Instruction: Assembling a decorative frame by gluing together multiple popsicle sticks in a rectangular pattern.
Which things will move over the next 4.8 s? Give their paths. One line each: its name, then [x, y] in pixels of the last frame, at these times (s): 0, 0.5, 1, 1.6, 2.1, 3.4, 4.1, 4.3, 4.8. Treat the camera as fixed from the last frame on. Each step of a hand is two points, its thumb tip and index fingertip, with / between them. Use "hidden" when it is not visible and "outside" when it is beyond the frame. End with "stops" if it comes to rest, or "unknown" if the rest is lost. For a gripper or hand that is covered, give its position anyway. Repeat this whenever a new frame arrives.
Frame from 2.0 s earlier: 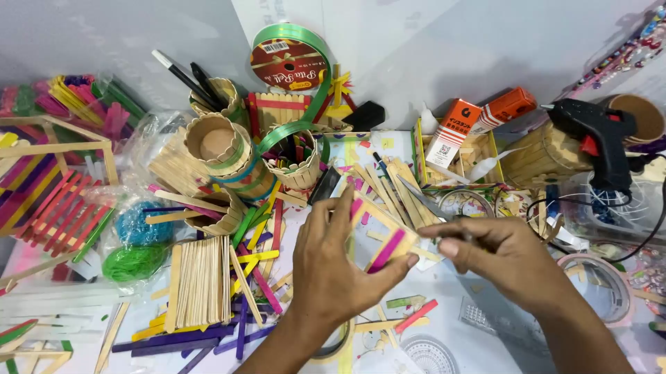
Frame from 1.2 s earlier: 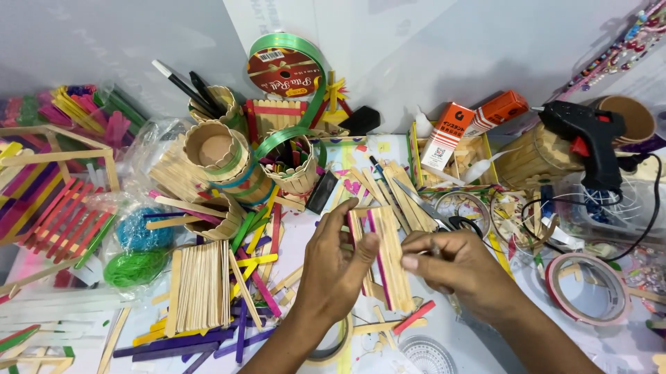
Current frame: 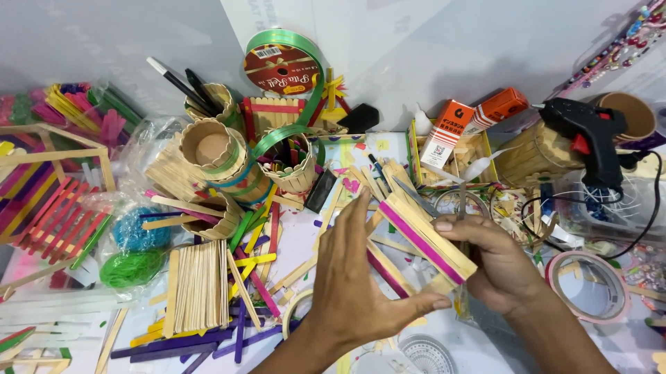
popsicle stick frame: [418, 247] [408, 248] [402, 255] [392, 263] [387, 263] [378, 260] [371, 241] [375, 241] [371, 232]
utility knife: [462, 247] [462, 259] [455, 262] [452, 264] [450, 264] [452, 256] [439, 259] [438, 259] [456, 244]
left hand: [448, 300]/[366, 188] [433, 301]/[375, 189] [429, 308]/[379, 189] [413, 278]/[373, 188] [411, 267]/[362, 190] [390, 243]/[351, 188] [355, 216]/[351, 189] [362, 222]/[350, 188] [351, 246]/[342, 171]
right hand: [438, 231]/[449, 240] [424, 238]/[422, 242] [410, 249]/[413, 257] [417, 241]/[405, 248] [409, 241]/[416, 258] [409, 247]/[402, 241] [395, 268]/[386, 253] [396, 266]/[388, 255] [414, 243]/[405, 220]

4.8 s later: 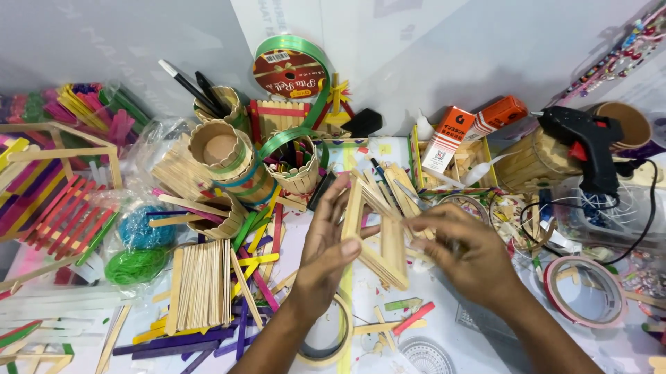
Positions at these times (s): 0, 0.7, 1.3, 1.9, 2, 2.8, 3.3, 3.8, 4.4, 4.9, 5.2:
popsicle stick frame: [375, 234] [399, 226] [398, 250] [393, 244] [392, 241] [394, 246] [393, 248] [396, 254] [397, 255] [399, 255] [404, 260]
utility knife: [458, 247] [476, 237] [466, 245] [458, 227] [447, 236] [419, 284] [417, 280] [419, 281] [419, 278] [418, 276] [421, 266]
left hand: [356, 246]/[347, 174] [360, 224]/[362, 185] [432, 311]/[395, 197] [423, 302]/[373, 184] [419, 301]/[372, 180] [420, 304]/[381, 188] [414, 304]/[386, 189] [418, 306]/[388, 192] [416, 306]/[389, 191] [414, 306]/[390, 192] [423, 318]/[400, 201]
right hand: [416, 246]/[408, 223] [422, 245]/[430, 243] [412, 256]/[419, 254] [440, 243]/[428, 231] [462, 236]/[422, 231] [425, 288]/[419, 257] [420, 282]/[418, 254] [423, 285]/[421, 254] [423, 283]/[419, 250] [421, 277]/[419, 247] [425, 268]/[423, 239]

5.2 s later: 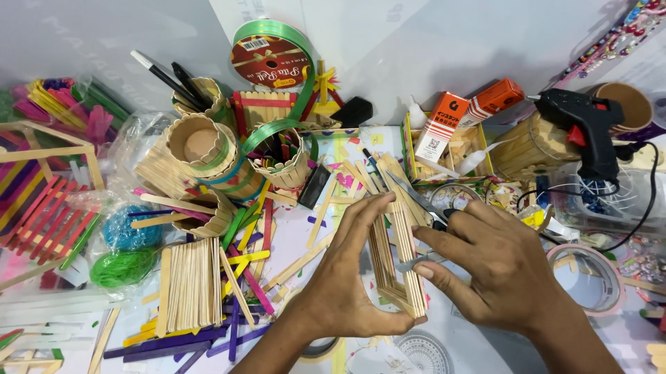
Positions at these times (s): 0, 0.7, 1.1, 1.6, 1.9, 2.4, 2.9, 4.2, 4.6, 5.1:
popsicle stick frame: [395, 258] [404, 268] [406, 272] [408, 276] [409, 277] [412, 281] [416, 282] [410, 280] [409, 280] [406, 275]
utility knife: [414, 263] [425, 254] [427, 251] [423, 247] [424, 245] [426, 243] [434, 243] [448, 234] [463, 246] [461, 246]
left hand: [416, 318]/[391, 196] [417, 324]/[404, 207] [420, 329]/[410, 210] [423, 333]/[415, 215] [421, 334]/[416, 216] [421, 339]/[420, 219] [428, 346]/[422, 220] [424, 354]/[416, 212] [425, 351]/[415, 211] [422, 340]/[409, 210]
right hand: [418, 266]/[415, 235] [424, 260]/[423, 230] [426, 254]/[425, 224] [428, 247]/[427, 216] [430, 244]/[425, 212] [433, 244]/[426, 208] [434, 246]/[429, 210] [434, 242]/[434, 221] [428, 235]/[428, 226] [425, 232]/[426, 226]

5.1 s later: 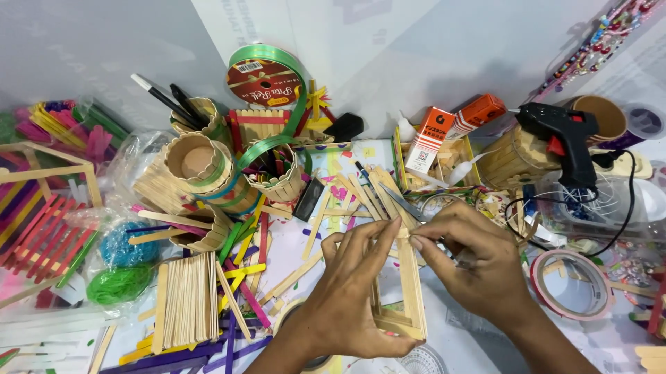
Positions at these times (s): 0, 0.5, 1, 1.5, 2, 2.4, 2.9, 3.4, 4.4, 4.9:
popsicle stick frame: [396, 283] [394, 280] [393, 277] [390, 273] [388, 271] [376, 256] [377, 255] [380, 255] [383, 261] [384, 264]
utility knife: [447, 252] [455, 252] [462, 251] [469, 251] [471, 243] [462, 233] [446, 255] [426, 283] [411, 280] [412, 276]
left hand: [414, 347]/[397, 220] [411, 347]/[393, 217] [408, 327]/[399, 224] [403, 323]/[396, 225] [408, 316]/[395, 223] [410, 305]/[359, 200] [410, 310]/[355, 199] [412, 318]/[357, 201] [404, 321]/[371, 203] [401, 323]/[374, 205]
right hand: [413, 241]/[414, 235] [442, 219]/[432, 214] [420, 238]/[421, 241] [411, 247]/[408, 237] [415, 240]/[410, 243] [417, 234]/[407, 236] [427, 237]/[415, 249] [420, 302]/[434, 272] [398, 293]/[437, 273] [398, 288]/[438, 268]

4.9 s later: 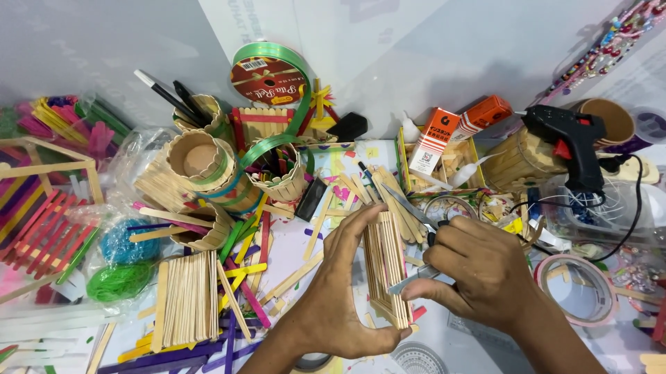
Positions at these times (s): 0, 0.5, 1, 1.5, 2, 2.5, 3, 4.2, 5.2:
popsicle stick frame: [386, 268] [388, 271] [389, 274] [391, 278] [405, 290] [373, 255] [397, 293] [392, 276] [329, 196]
utility knife: [414, 280] [417, 279] [419, 275] [426, 272] [453, 243] [445, 262] [454, 255] [459, 266] hidden
left hand: [402, 328]/[377, 208] [402, 329]/[379, 210] [403, 335]/[381, 211] [404, 342]/[389, 218] [415, 360]/[402, 224] [406, 288]/[347, 202] [385, 261]/[381, 227] [368, 246]/[360, 214] [296, 215]/[280, 196]
right hand: [400, 292]/[441, 272] [400, 290]/[443, 270] [402, 289]/[442, 265] [402, 284]/[439, 260] [434, 257]/[455, 240] [393, 275]/[398, 267] [416, 280]/[422, 280] [405, 258]/[407, 240] [442, 251]/[462, 265]

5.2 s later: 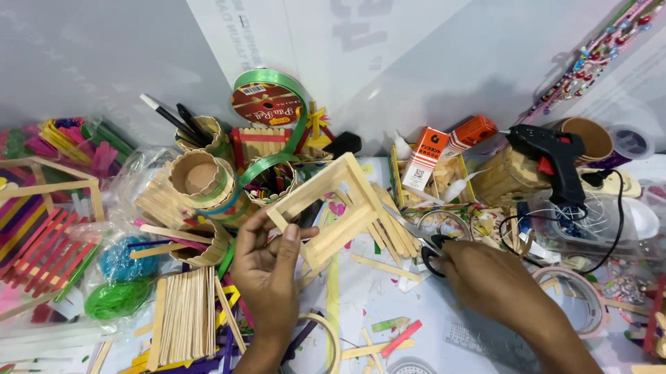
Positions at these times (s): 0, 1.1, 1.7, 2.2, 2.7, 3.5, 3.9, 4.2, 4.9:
popsicle stick frame: [325, 211] [335, 223] [347, 244] [376, 267] [379, 267] [381, 271] stops
plain popsicle stick: [385, 268] [376, 266] [397, 243] [382, 237] [388, 239] [377, 242] stops
left hand: [293, 229]/[278, 211] [292, 225]/[293, 211] [300, 232]/[315, 223] [333, 238]/[349, 238] [341, 240]/[358, 232] [339, 244]/[356, 233] stops
right hand: [436, 263]/[455, 277] [396, 274]/[399, 274] [421, 247]/[417, 249] [411, 246]/[406, 239] [408, 245]/[404, 236] [397, 250]/[400, 229] [398, 249]/[398, 231] stops

